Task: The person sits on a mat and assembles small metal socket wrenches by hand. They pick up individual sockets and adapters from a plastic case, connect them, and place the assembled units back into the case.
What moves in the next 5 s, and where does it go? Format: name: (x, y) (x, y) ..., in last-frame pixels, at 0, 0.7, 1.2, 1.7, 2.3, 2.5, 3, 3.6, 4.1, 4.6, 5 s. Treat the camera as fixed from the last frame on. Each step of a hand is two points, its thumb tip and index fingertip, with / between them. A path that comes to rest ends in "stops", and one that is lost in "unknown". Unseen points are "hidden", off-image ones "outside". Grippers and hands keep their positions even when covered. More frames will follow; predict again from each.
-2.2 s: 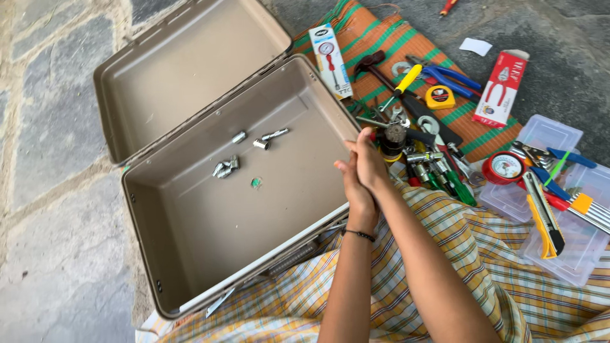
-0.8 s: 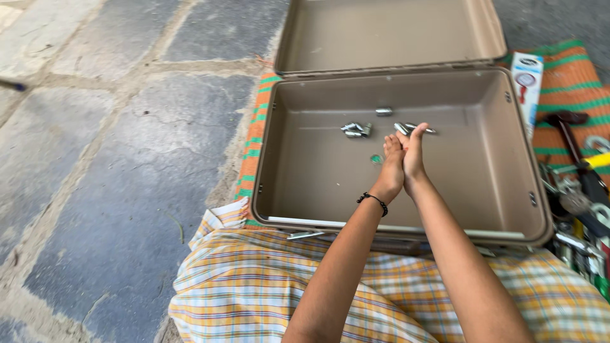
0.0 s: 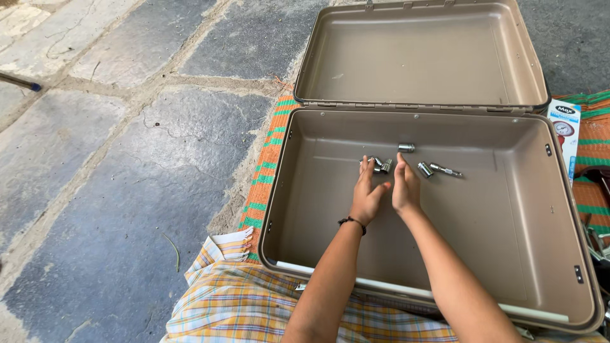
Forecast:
chrome socket: (386, 166) (386, 166) (386, 166) (380, 188) (384, 191) (380, 195) (395, 185) (461, 236) (529, 266) outside outside
stepped chrome socket: (372, 167) (372, 167) (372, 167) (363, 168) (286, 229) stops
left hand: (387, 184)/(371, 157) (383, 188)/(374, 161) (385, 184)/(385, 165) (383, 184)/(379, 167) (383, 200)/(384, 173) (376, 202)/(383, 181) (388, 179)/(386, 164) (449, 220)/(442, 218) (515, 264)/(514, 262) outside outside
right hand: (402, 163)/(402, 153) (385, 171)/(391, 160) (385, 168)/(387, 158) (386, 166)/(397, 167) (386, 196)/(387, 182) (384, 201)/(386, 195) (389, 169)/(390, 180) (472, 248)/(470, 240) (555, 275)/(547, 268) outside outside

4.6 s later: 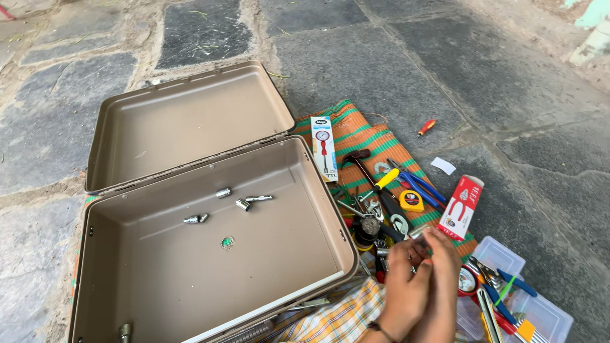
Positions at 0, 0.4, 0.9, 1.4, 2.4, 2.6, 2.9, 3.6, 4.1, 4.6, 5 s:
chrome socket: (419, 233) (432, 235) (420, 235) (419, 236) hidden hidden hidden hidden hidden hidden hidden
left hand: (424, 264)/(412, 243) (441, 251)/(432, 241) (432, 247)/(431, 244) (428, 244)/(431, 240) (418, 244)/(424, 232) (416, 244)/(421, 230) (402, 241)/(403, 220) (359, 226)/(357, 205) (310, 228)/(309, 207) (233, 252)/(240, 229) (177, 289)/(200, 265)
right hand: (433, 237)/(428, 238) (442, 229)/(436, 235) (434, 232)/(426, 237) (436, 224)/(427, 226) (427, 217)/(415, 216) (425, 216)/(411, 215) (412, 209)/(396, 207) (376, 201)/(359, 197) (333, 205)/(316, 200) (268, 224)/(253, 220) (226, 262)/(208, 258)

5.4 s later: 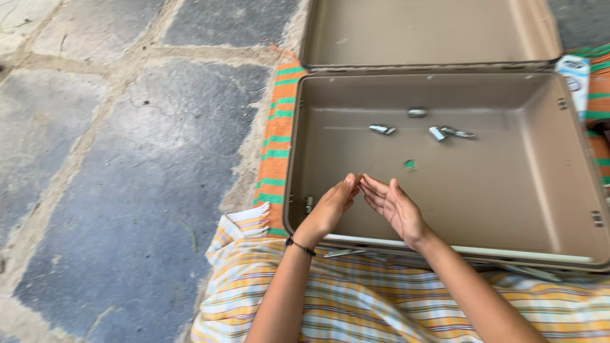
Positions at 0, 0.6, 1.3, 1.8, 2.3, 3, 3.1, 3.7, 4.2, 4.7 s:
stepped chrome socket: (309, 204) hidden hidden hidden hidden (336, 190) (338, 188) (345, 183) (352, 183) (372, 194)
left hand: (346, 176)/(358, 176) (325, 153)/(340, 165) (327, 151)/(340, 177) (329, 153)/(337, 180) (323, 151)/(330, 167) (319, 155)/(328, 172) (322, 158)/(331, 171) (328, 155)/(348, 165) (341, 163)/(366, 173) (368, 192)/(380, 179)
right hand: (397, 179)/(366, 177) (336, 164)/(326, 179) (340, 165)/(321, 183) (342, 161)/(319, 186) (350, 158)/(329, 179) (359, 154)/(331, 176) (366, 154)/(335, 175) (397, 152)/(341, 170) (438, 163)/(370, 177) (399, 206)/(396, 180)

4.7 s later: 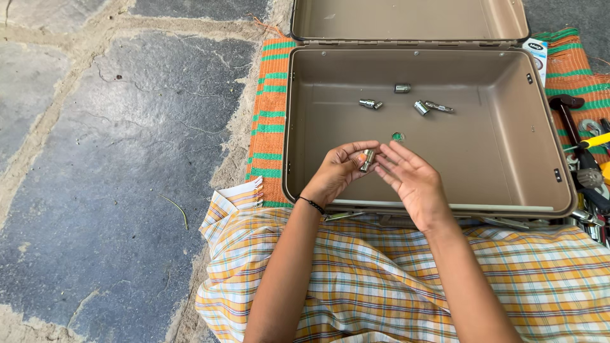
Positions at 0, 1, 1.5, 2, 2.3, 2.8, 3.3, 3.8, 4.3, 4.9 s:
stepped chrome socket: (367, 160) (446, 186) (492, 205) (532, 210) (594, 210) outside outside outside outside outside
left hand: (365, 156)/(376, 144) (388, 179)/(396, 163) (395, 192)/(402, 175) (436, 219)/(443, 196) (491, 229)/(490, 199) (592, 244)/(596, 206) outside outside outside outside
right hand: (400, 162)/(392, 143) (445, 173)/(415, 166) (479, 186)/(444, 174) (500, 195)/(466, 182) (544, 198)/(506, 181) outside/(601, 196) (591, 205)/(575, 191) (596, 210)/(569, 199) outside/(582, 201) outside/(586, 204)

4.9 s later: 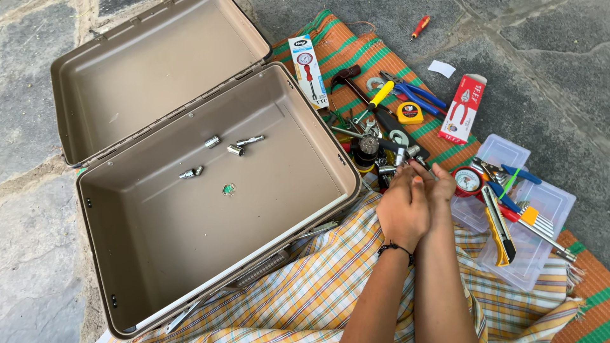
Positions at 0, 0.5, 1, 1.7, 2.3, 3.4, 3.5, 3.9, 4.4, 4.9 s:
medium chrome socket: (187, 174) (187, 174) (187, 174) (187, 174) (187, 174) (187, 174) (187, 174) (190, 185) (162, 205) (156, 206)
small chrome socket adapter: (198, 171) (198, 171) (198, 171) (198, 171) (198, 171) (198, 171) (199, 173) (201, 183) (177, 203) (168, 204)
left hand: (417, 178)/(411, 167) (410, 179)/(407, 166) (393, 211)/(385, 183) (276, 269)/(254, 229) (217, 234)/(210, 209) (145, 213)/(178, 204) (146, 213)/(180, 205) (150, 213)/(181, 208) (152, 208)/(155, 201) (138, 212)/(150, 198)
right hand: (436, 164)/(409, 162) (434, 164)/(408, 159) (416, 170)/(389, 158) (301, 201)/(282, 193) (245, 192)/(234, 187) (188, 191)/(173, 179) (188, 193)/(172, 182) (192, 191)/(184, 183) (160, 197)/(165, 195) (149, 197)/(156, 199)

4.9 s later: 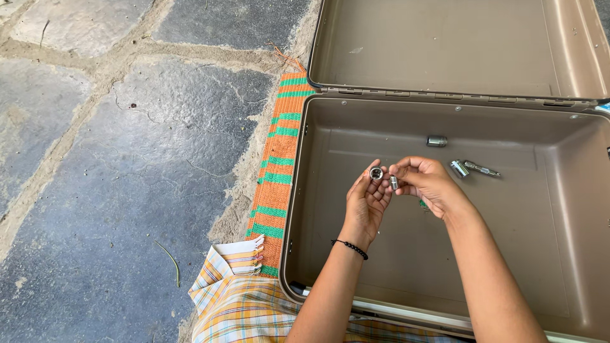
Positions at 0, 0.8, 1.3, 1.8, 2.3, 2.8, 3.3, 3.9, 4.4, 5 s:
medium chrome socket: (376, 173) (377, 174) (380, 176) (378, 176) (378, 179) (383, 186) (387, 192) (382, 178) (360, 164) (366, 159)
small chrome socket adapter: (394, 182) (406, 170) (391, 175) (373, 180) (358, 183) (367, 185) (377, 187) (397, 161) (375, 167) (354, 152)
left hand: (366, 171)/(378, 163) (367, 173)/(370, 174) (371, 174)/(373, 178) (367, 176)/(373, 178) (370, 180)/(370, 176) (381, 187)/(384, 177) (382, 187)/(379, 180) (371, 172)/(379, 166) (348, 156)/(351, 160) (352, 158)/(343, 146)
right hand: (394, 167)/(393, 172) (402, 174)/(412, 156) (392, 174)/(389, 167) (380, 192)/(380, 183) (383, 174)/(378, 168) (373, 185)/(371, 178) (382, 185)/(382, 177) (406, 158)/(406, 153) (380, 173)/(378, 161) (381, 169)/(383, 161)

